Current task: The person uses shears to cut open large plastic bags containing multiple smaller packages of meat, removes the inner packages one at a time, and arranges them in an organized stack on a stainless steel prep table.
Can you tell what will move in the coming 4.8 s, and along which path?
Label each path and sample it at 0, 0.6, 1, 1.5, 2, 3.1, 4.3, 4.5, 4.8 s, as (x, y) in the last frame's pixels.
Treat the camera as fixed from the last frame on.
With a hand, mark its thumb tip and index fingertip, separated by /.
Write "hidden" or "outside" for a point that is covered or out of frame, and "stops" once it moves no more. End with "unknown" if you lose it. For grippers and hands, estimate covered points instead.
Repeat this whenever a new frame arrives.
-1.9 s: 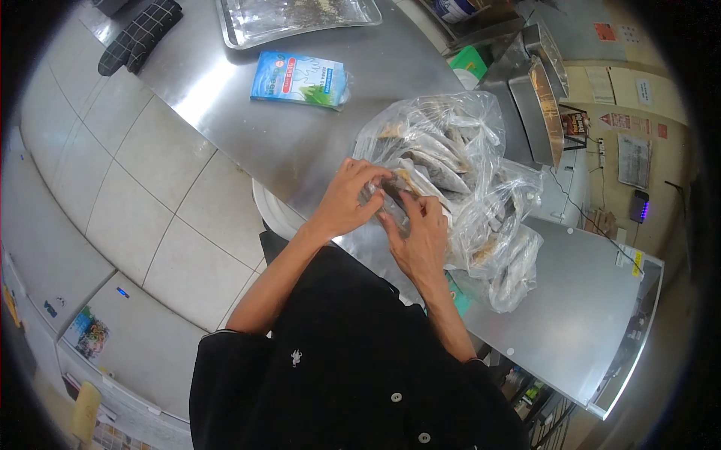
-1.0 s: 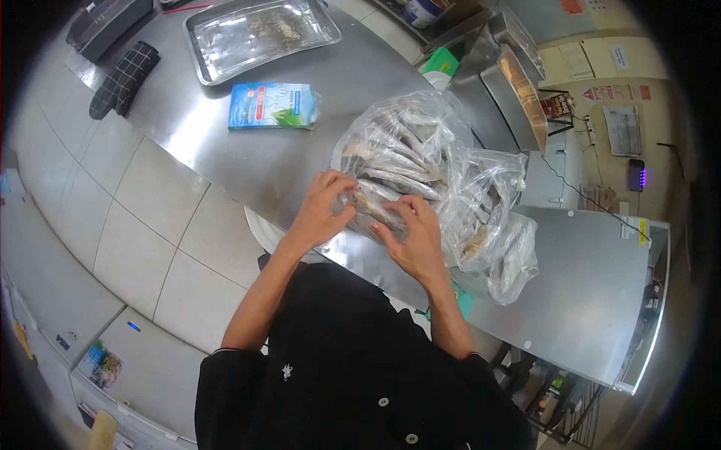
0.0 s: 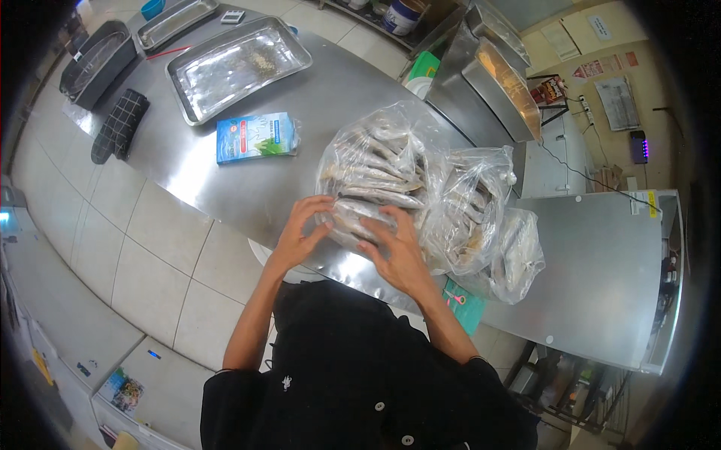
left hand: (327, 225)/(332, 211) (348, 185)/(350, 173) (347, 179)/(358, 165) (340, 182)/(362, 171) (341, 182)/(363, 154) (358, 133)/(388, 111) (356, 134)/(370, 125) (349, 130)/(359, 129) (349, 131)/(369, 122)
right hand: (362, 247)/(364, 225) (362, 240)/(382, 206) (364, 222)/(387, 188) (363, 221)/(384, 190) (360, 224)/(382, 190) (384, 175)/(409, 160) (386, 158)/(401, 135) (391, 146)/(397, 136) (394, 147)/(401, 140)

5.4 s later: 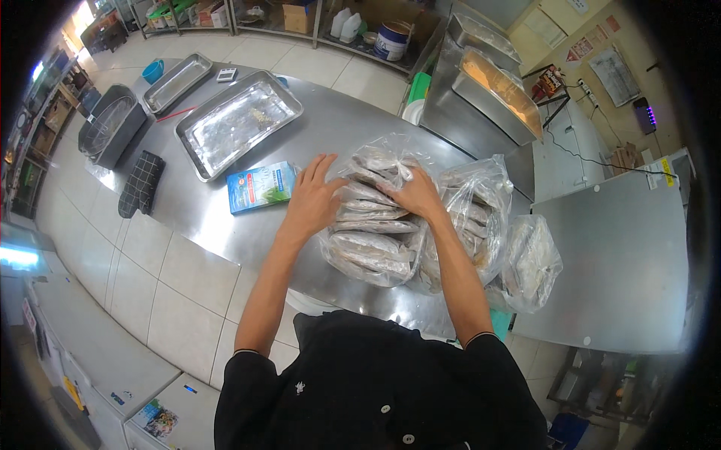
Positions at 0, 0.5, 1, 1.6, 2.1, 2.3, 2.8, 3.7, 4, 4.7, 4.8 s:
left hand: (335, 198)/(347, 181) (339, 187)/(341, 173) (339, 201)/(340, 192) (343, 226)/(338, 220) (340, 232)/(333, 229) (340, 236)/(340, 228) (334, 222)/(336, 215) (338, 240)/(331, 223) (338, 244)/(334, 229) (337, 261)/(340, 246) (339, 261)/(340, 246)
right hand: (379, 187)/(389, 168) (372, 208)/(390, 169) (368, 204)/(387, 159) (369, 200)/(386, 170) (367, 207)/(388, 174) (368, 206)/(389, 173) (372, 242)/(378, 192) (381, 237)/(375, 197) (383, 236)/(377, 198) (381, 236)/(386, 202) (383, 237)/(391, 209)

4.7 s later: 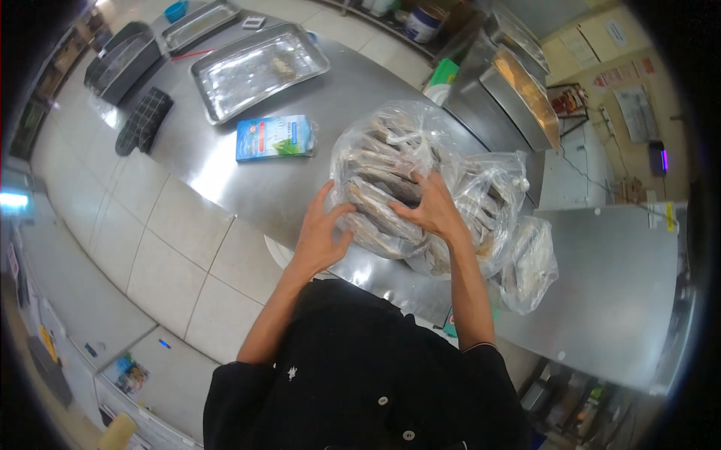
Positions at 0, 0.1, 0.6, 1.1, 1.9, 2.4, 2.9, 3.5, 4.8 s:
large clear bag of brown meat packages: (488, 209) (488, 209) (474, 215) (471, 210) (472, 219) (465, 211) (465, 214) (455, 211) (464, 214)
left hand: (343, 226)/(349, 210) (344, 226)/(349, 210) (343, 228)/(344, 215) (450, 245)/(449, 236) (417, 261)/(430, 257) (417, 250)/(430, 247) (441, 229)/(443, 216) (440, 180)/(436, 155) (437, 189)/(430, 158)
right hand: (393, 206)/(402, 172) (395, 207)/(407, 180) (470, 263)/(479, 255) (450, 286)/(447, 274) (475, 304)/(474, 298) (427, 234)/(427, 227) (435, 260)/(427, 250) (458, 249)/(460, 236) (481, 264)/(491, 238)

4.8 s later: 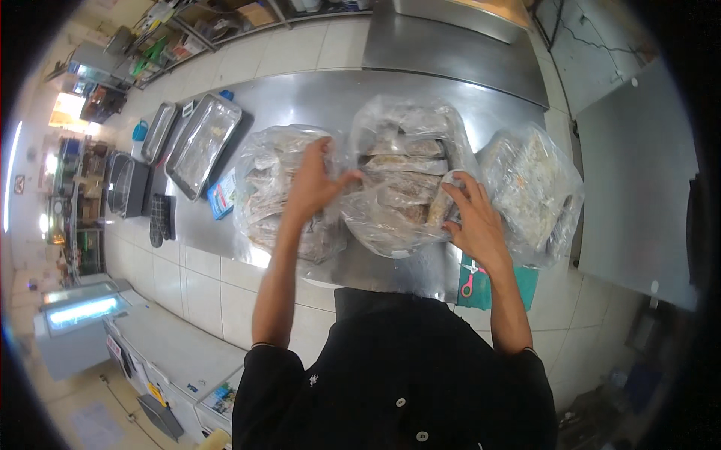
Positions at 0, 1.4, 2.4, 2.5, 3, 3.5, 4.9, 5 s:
large clear bag of thin meat packages: (284, 193) (264, 189) (254, 196) (256, 199) (255, 197) (255, 196) (242, 196) (246, 196)
left hand: (347, 168)/(327, 142) (300, 237)/(256, 218) (251, 227)/(246, 202) (254, 235)/(248, 206) (259, 240)/(248, 208) (259, 238)/(245, 206) (237, 208)/(230, 193) (241, 201)/(242, 191)
right hand: (449, 227)/(446, 190) (321, 242)/(310, 212) (255, 251)/(258, 243) (256, 252)/(259, 242) (260, 247)/(264, 237) (261, 239)/(263, 233) (265, 239)/(258, 217) (264, 242)/(257, 219)

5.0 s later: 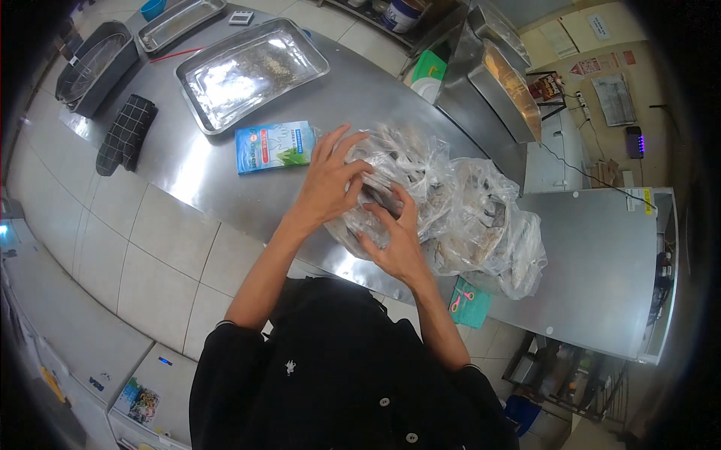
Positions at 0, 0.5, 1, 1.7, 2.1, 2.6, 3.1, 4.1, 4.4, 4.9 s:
large clear bag of thin meat packages: (392, 182) (380, 186) (380, 185) (381, 184) (382, 187) (385, 189) (380, 196) (380, 184) (369, 182) (369, 182)
left hand: (356, 178)/(368, 169) (335, 148)/(360, 131) (338, 147)/(363, 130) (366, 143)/(392, 128) (377, 134)/(402, 125) (403, 138)/(422, 135) (397, 157)/(418, 152) (392, 247)/(408, 210) (432, 258)/(443, 234) (467, 272)/(469, 259)
right hand: (364, 235)/(369, 207) (357, 238)/(378, 202) (364, 219)/(391, 176) (365, 188)/(390, 159) (364, 195)/(392, 165) (400, 177)/(424, 155) (424, 217)/(440, 169) (450, 245)/(453, 228) (495, 259)/(498, 250) (489, 256)/(498, 244)

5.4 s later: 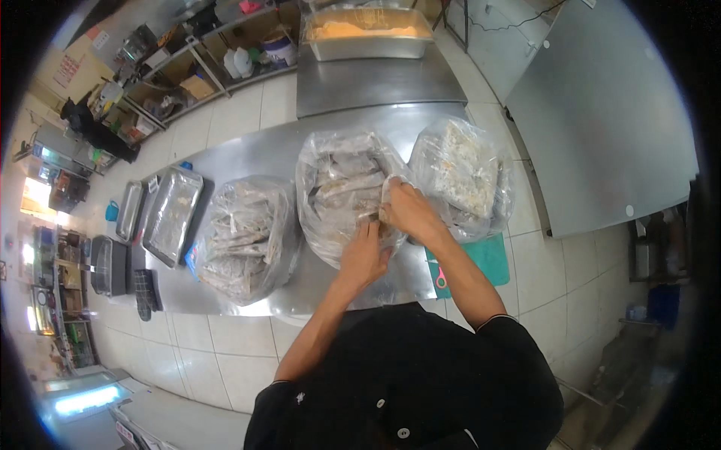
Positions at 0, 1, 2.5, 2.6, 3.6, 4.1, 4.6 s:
wrapped package of reddish-brown meat: (389, 202) (393, 186) (304, 292) (301, 290) (309, 288) stops
wrapped package of frosty meat: hidden hidden hidden hidden (350, 142) (359, 146) (387, 136)
left hand: (388, 243)/(377, 222) (390, 259)/(372, 235) (332, 278)/(328, 263) (337, 271)/(333, 256) (322, 144)/(309, 109) (330, 161)/(331, 122) (328, 155)/(325, 130)
right hand: (380, 203)/(394, 181) (390, 172)/(397, 148) (357, 213)/(355, 201) (365, 192)/(363, 177) (382, 161)/(387, 149) (381, 161)/(389, 155) (391, 145)/(404, 134)

